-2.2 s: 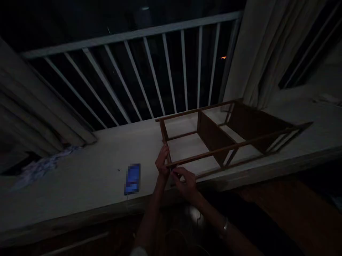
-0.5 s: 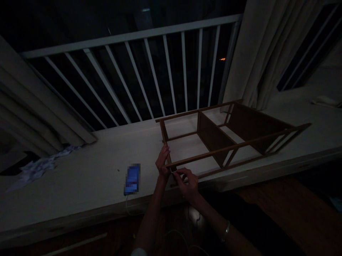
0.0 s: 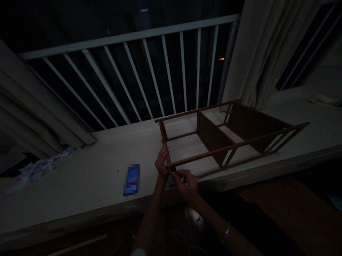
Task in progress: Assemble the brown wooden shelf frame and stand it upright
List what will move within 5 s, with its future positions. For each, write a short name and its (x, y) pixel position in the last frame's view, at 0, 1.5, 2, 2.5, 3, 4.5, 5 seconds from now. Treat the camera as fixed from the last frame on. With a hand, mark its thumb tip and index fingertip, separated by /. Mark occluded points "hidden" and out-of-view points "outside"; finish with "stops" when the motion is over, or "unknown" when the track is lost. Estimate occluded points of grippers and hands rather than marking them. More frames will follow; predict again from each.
small metal hex key: (172, 172) (170, 173) (169, 172) (169, 172) (168, 174) (164, 176) (164, 176)
right hand: (175, 175)/(177, 173) (172, 177)/(171, 178) (170, 176)/(171, 178) (169, 176)/(169, 177) (168, 176)/(171, 173) (170, 178)/(168, 176) (169, 178)/(168, 176)

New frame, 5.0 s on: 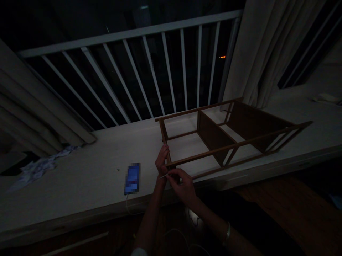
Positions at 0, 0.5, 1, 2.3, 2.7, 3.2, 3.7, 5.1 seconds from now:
small metal hex key: (165, 176) (164, 173) (166, 172) (170, 168) (171, 168) (172, 169) stops
right hand: (169, 177)/(168, 175) (170, 175)/(170, 174) (170, 174)/(171, 174) (173, 173)/(175, 169) (173, 173)/(181, 164) (175, 173)/(177, 162) (174, 173)/(178, 163) (174, 172)/(177, 174)

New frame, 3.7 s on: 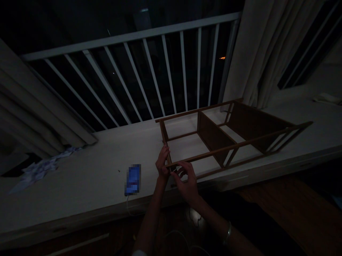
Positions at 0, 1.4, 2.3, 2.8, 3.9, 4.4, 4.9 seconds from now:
small metal hex key: (172, 171) (172, 172) (170, 172) (170, 172) (168, 174) (166, 176) (165, 175)
right hand: (174, 174)/(178, 164) (174, 173)/(177, 175) (172, 174)/(172, 175) (172, 174)/(171, 174) (171, 174)/(170, 173) (171, 174)/(168, 172) (170, 176)/(167, 172)

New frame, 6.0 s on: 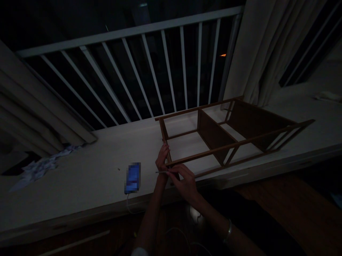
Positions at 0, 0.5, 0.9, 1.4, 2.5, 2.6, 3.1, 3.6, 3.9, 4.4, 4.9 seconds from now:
small metal hex key: (163, 172) (163, 171) (165, 170) (168, 167) (168, 167) (168, 167) (169, 166) (171, 167) (172, 169) stops
right hand: (169, 174)/(169, 173) (170, 174)/(170, 174) (171, 172)/(170, 173) (172, 171)/(170, 171) (175, 175)/(167, 168) (175, 175)/(167, 168) (177, 173)/(170, 167) (176, 172)/(173, 167) (175, 172)/(174, 168) (176, 173)/(176, 170) (176, 173)/(174, 171)

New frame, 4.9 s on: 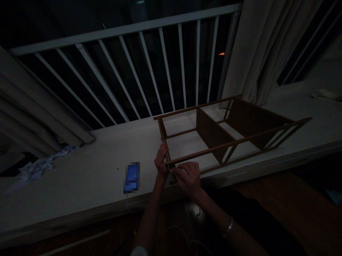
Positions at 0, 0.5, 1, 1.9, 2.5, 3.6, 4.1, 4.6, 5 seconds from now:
small metal hex key: (171, 169) (170, 169) (169, 169) (168, 170) (166, 172) (163, 171) (162, 169) (166, 167) (168, 166)
right hand: (175, 172)/(173, 170) (174, 172)/(171, 173) (169, 173)/(169, 174) (168, 173)/(170, 174) (169, 173)/(167, 169) (169, 174)/(167, 171) (169, 172)/(167, 171) (170, 170)/(169, 170) (171, 170)/(172, 165)

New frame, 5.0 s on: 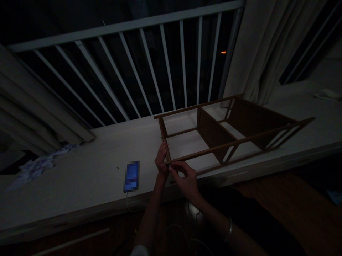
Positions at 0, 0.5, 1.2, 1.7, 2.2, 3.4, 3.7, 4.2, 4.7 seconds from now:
right hand: (172, 170)/(172, 165) (171, 170)/(175, 166) (172, 170)/(174, 167) (174, 171)/(169, 168) (175, 171)/(173, 163) (174, 171)/(177, 172) (173, 172)/(175, 173) (171, 171)/(171, 171) (170, 171)/(171, 171)

